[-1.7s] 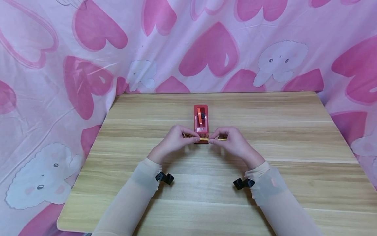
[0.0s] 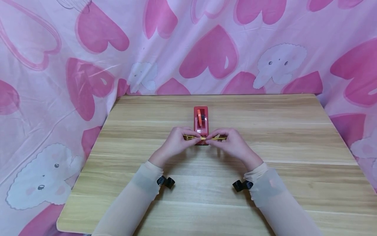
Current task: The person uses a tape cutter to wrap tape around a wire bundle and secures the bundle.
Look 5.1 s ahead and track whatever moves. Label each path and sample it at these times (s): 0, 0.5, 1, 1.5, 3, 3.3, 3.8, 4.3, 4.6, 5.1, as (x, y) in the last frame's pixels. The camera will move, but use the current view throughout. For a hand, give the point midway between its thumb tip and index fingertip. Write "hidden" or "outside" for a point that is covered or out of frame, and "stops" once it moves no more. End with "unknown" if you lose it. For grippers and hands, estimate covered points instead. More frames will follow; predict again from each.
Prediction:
right hand: (208, 141) (211, 142) (210, 141) (212, 132) (207, 141) (208, 142) (208, 141) (210, 143) (209, 143) (207, 140)

